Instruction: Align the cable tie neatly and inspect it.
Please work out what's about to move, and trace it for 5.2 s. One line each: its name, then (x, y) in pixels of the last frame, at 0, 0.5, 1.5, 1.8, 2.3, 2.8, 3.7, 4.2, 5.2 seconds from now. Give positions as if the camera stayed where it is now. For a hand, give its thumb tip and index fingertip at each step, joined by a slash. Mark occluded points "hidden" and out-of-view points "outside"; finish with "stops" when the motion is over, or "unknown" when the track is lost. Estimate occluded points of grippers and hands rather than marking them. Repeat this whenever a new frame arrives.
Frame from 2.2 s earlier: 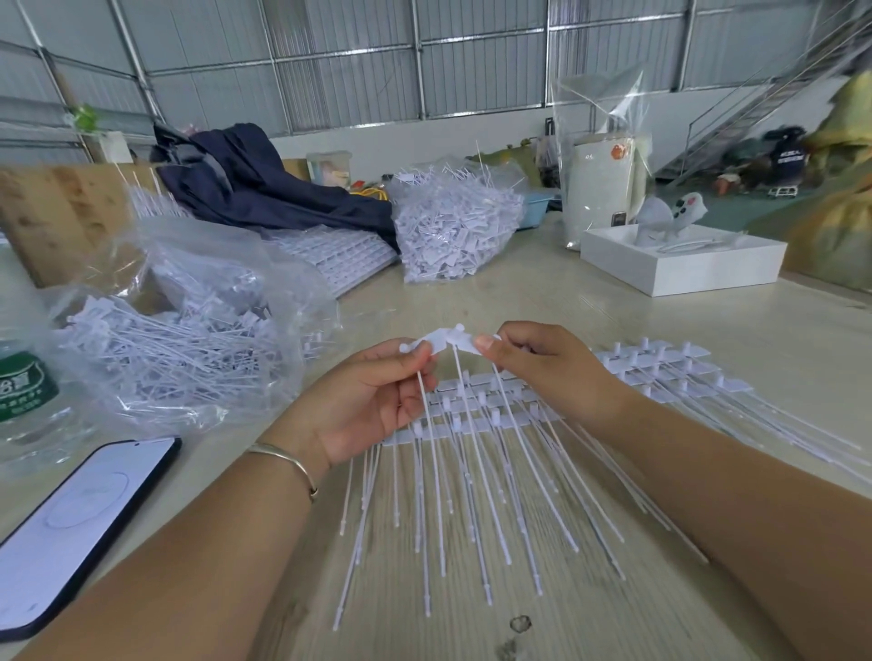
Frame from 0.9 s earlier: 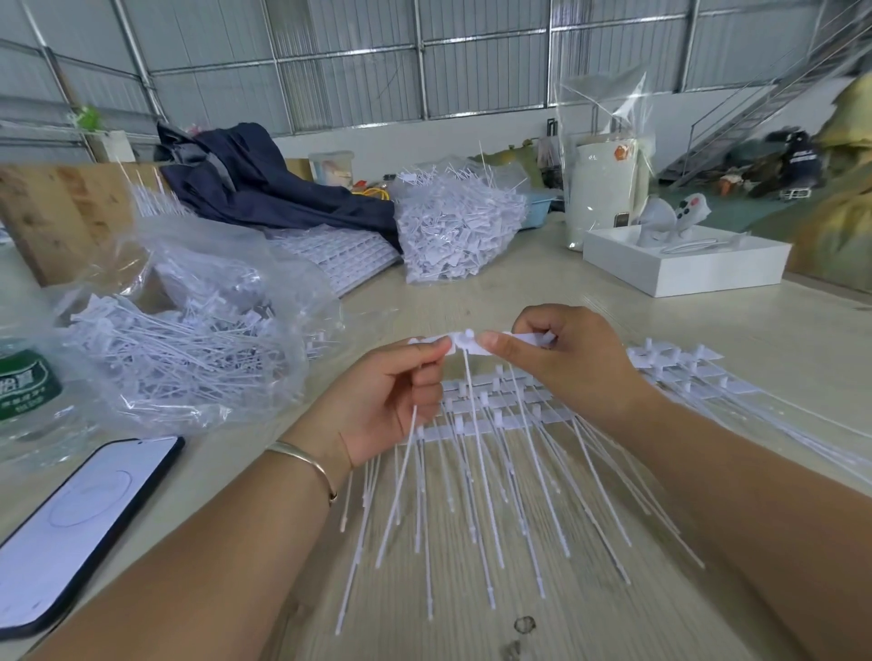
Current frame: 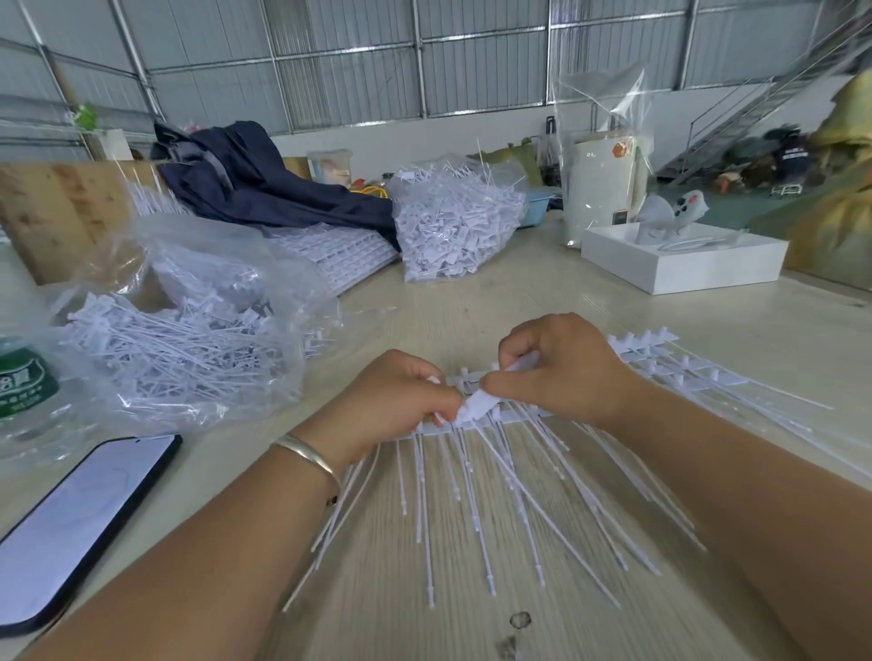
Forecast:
strip of white cable ties: (490, 409) (494, 372) (496, 370) (495, 375) (499, 367) (502, 374) (497, 358) (496, 375) (496, 380)
bunch of separated white cable ties: hidden (392, 416) (398, 406) (433, 406) (409, 404) (402, 395) (396, 414) (397, 409) (433, 414)
left hand: (452, 411)/(441, 421) (439, 356)/(415, 359) (452, 347)/(438, 358) (470, 335)/(462, 347) (461, 335)/(442, 353) (464, 349)/(436, 357) (444, 353)/(426, 364) (465, 364)/(451, 366) (488, 345)/(483, 362)
right hand: (481, 377)/(519, 384) (488, 330)/(532, 354) (487, 329)/(542, 358) (476, 323)/(501, 376) (483, 325)/(529, 355) (479, 336)/(505, 360) (487, 318)/(533, 345) (489, 343)/(501, 361) (478, 338)/(502, 360)

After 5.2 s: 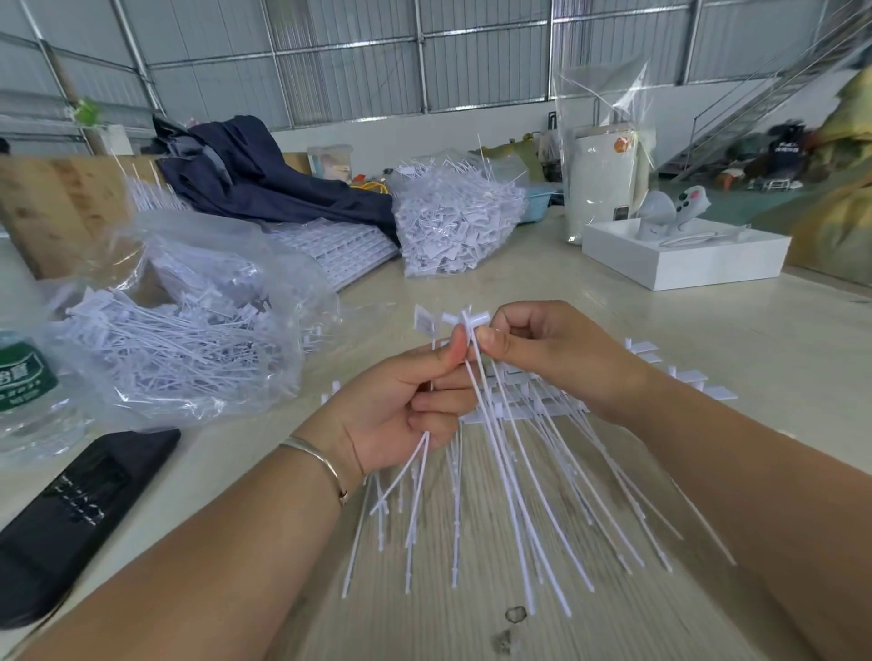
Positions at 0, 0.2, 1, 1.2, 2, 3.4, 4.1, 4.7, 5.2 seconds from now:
strip of white cable ties: (493, 375) (495, 374) (495, 377) (500, 382) (497, 369) (506, 353) (498, 357) (498, 372) (501, 354)
bunch of separated white cable ties: (429, 409) (431, 405) (402, 387) (403, 392) (406, 399) (410, 393) (420, 403) (412, 401) (408, 385)
left hand: (485, 339)/(480, 356) (487, 338)/(494, 356) (468, 358)/(433, 357) (462, 374)/(432, 370) (441, 307)/(437, 360) (465, 329)/(455, 346) (471, 353)/(466, 367) (471, 347)/(452, 356) (461, 332)/(428, 347)
right hand: (475, 333)/(500, 355) (476, 334)/(490, 356) (475, 342)/(514, 359) (477, 369)/(519, 374) (487, 326)/(537, 353) (477, 304)/(536, 326) (492, 328)/(523, 341) (481, 336)/(504, 356) (492, 326)/(524, 351)

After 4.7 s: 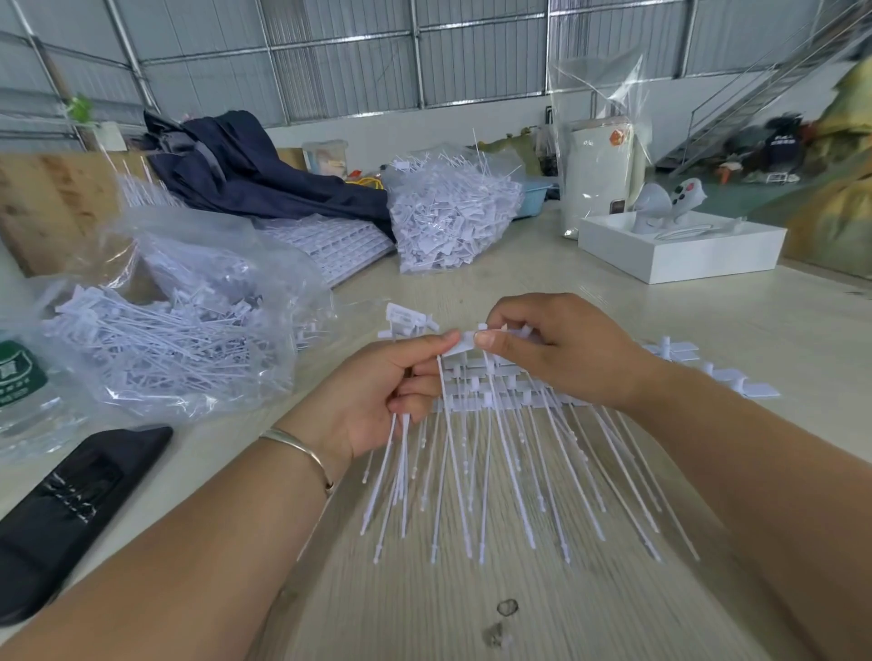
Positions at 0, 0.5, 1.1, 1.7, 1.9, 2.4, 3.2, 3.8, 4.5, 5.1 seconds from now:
strip of white cable ties: (490, 365) (493, 347) (498, 359) (507, 348) (510, 353) (505, 368) (499, 355) (518, 370) (510, 364) (507, 369)
bunch of separated white cable ties: (405, 395) (400, 379) (426, 381) (408, 386) (406, 391) (407, 400) (426, 384) (412, 393) (406, 393) (402, 394)
left hand: (464, 341)/(444, 350) (452, 326)/(419, 341) (479, 328)/(474, 340) (469, 343)/(426, 343) (440, 313)/(433, 348) (477, 356)/(446, 359) (474, 319)/(481, 331) (486, 378)/(448, 374) (438, 335)/(443, 362) (469, 359)/(448, 358)
right hand: (474, 329)/(497, 349) (483, 319)/(517, 344) (476, 319)/(492, 347) (516, 316)/(523, 324) (521, 317)/(524, 327) (493, 334)/(507, 336) (483, 312)/(504, 339) (498, 338)/(515, 343) (482, 318)/(546, 343) (505, 322)/(501, 341)

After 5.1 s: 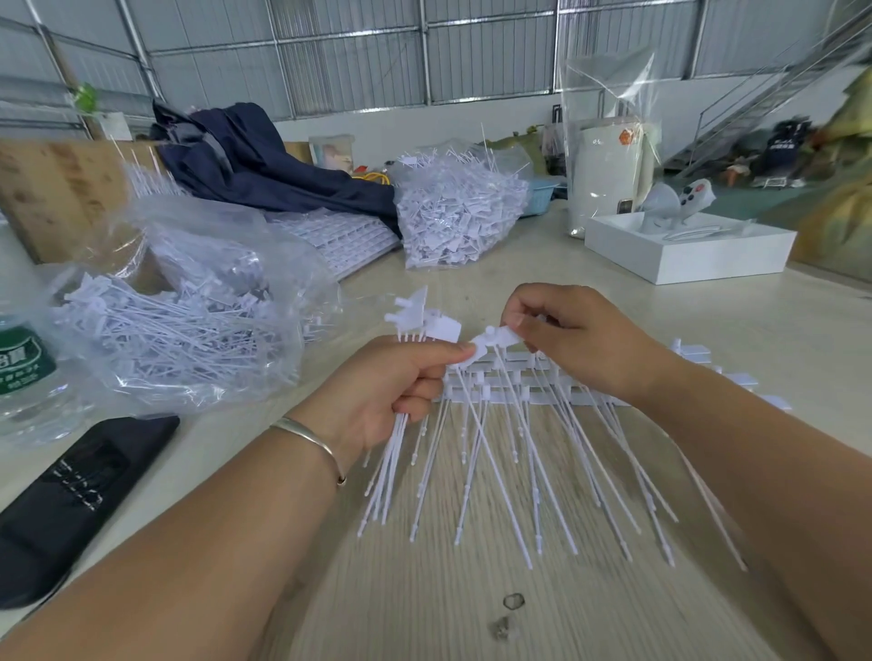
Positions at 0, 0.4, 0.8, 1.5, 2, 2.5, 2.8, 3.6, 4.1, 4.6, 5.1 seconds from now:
strip of white cable ties: (515, 365) (515, 347) (517, 349) (519, 353) (530, 370) (506, 370) (499, 371) (507, 354) (519, 367) (529, 378) (531, 358)
bunch of separated white cable ties: (409, 388) (416, 370) (432, 373) (421, 374) (428, 388) (414, 394) (414, 389) (429, 369) (432, 386) (435, 391) (428, 386)
left hand: (477, 355)/(456, 354) (468, 315)/(438, 326) (483, 305)/(474, 332) (482, 340)/(461, 346) (507, 384)/(485, 363) (445, 299)/(436, 349) (484, 342)/(473, 355) (486, 305)/(479, 332) (488, 344)/(480, 345) (491, 382)/(473, 372) (493, 367)/(478, 363)
right hand: (514, 318)/(510, 338) (501, 297)/(518, 340) (490, 312)/(507, 338) (515, 316)/(505, 305) (515, 327)/(518, 334) (493, 339)/(495, 362) (496, 345)/(494, 359) (497, 314)/(499, 310) (506, 313)/(501, 311) (508, 345)/(499, 342) (550, 325)/(527, 328)

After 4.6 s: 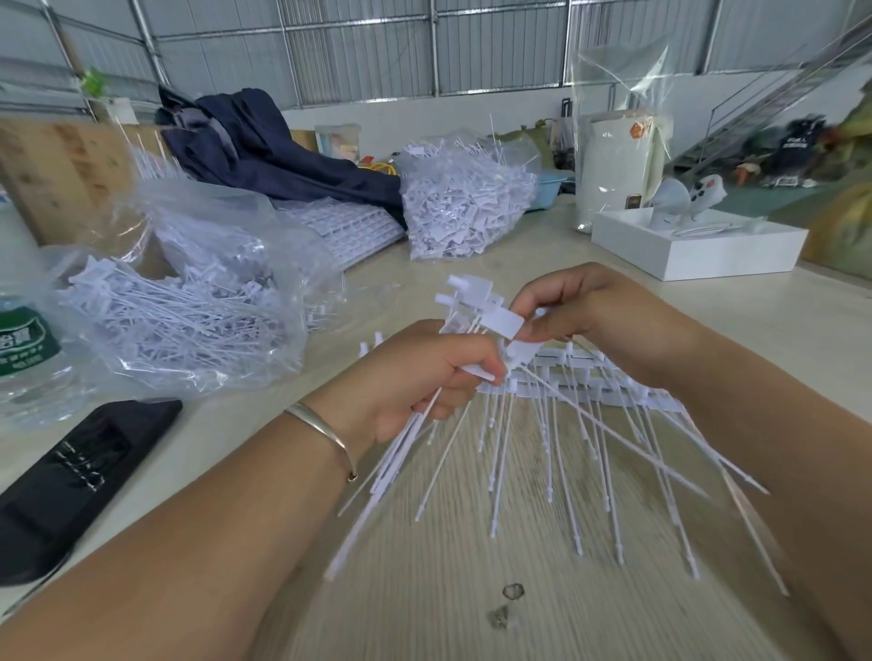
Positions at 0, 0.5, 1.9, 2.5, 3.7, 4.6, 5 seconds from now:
strip of white cable ties: (534, 371) (536, 351) (518, 351) (537, 330) hidden hidden hidden
bunch of separated white cable ties: (439, 382) (432, 377) (431, 365) (427, 348) (426, 334) (313, 169) (177, 249)
left hand: (496, 373)/(477, 363) (498, 359)/(483, 354) (492, 330)/(463, 336) (482, 322)/(461, 328) (445, 280)/(447, 292) (426, 294)/(439, 288) unknown
right hand: (513, 337)/(505, 333) (556, 318)/(533, 320) (509, 312)/(516, 307) (519, 291)/(523, 279) (474, 303)/(484, 294) (387, 221)/(391, 265) (215, 265)/(246, 251)

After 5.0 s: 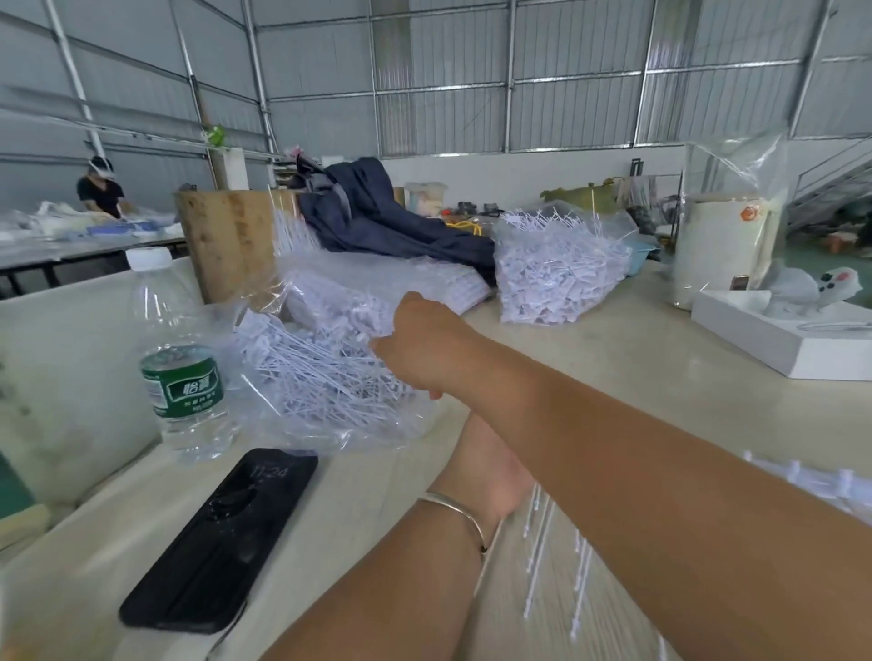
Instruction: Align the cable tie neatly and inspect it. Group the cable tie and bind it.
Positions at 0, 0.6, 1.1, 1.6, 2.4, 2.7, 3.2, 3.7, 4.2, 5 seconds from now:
strip of white cable ties: hidden (621, 446) (631, 458) (623, 461) (642, 415) (679, 405) (690, 432) (702, 442) (714, 456) (710, 479)
right hand: (379, 343)/(399, 328) (580, 353)/(571, 345) (648, 459)/(656, 449) (654, 450)/(659, 428) (667, 433)/(677, 378) (736, 400)/(726, 369) (738, 419)/(714, 405) (756, 433)/(737, 450) (745, 431)/(734, 446) (623, 432)/(643, 462)

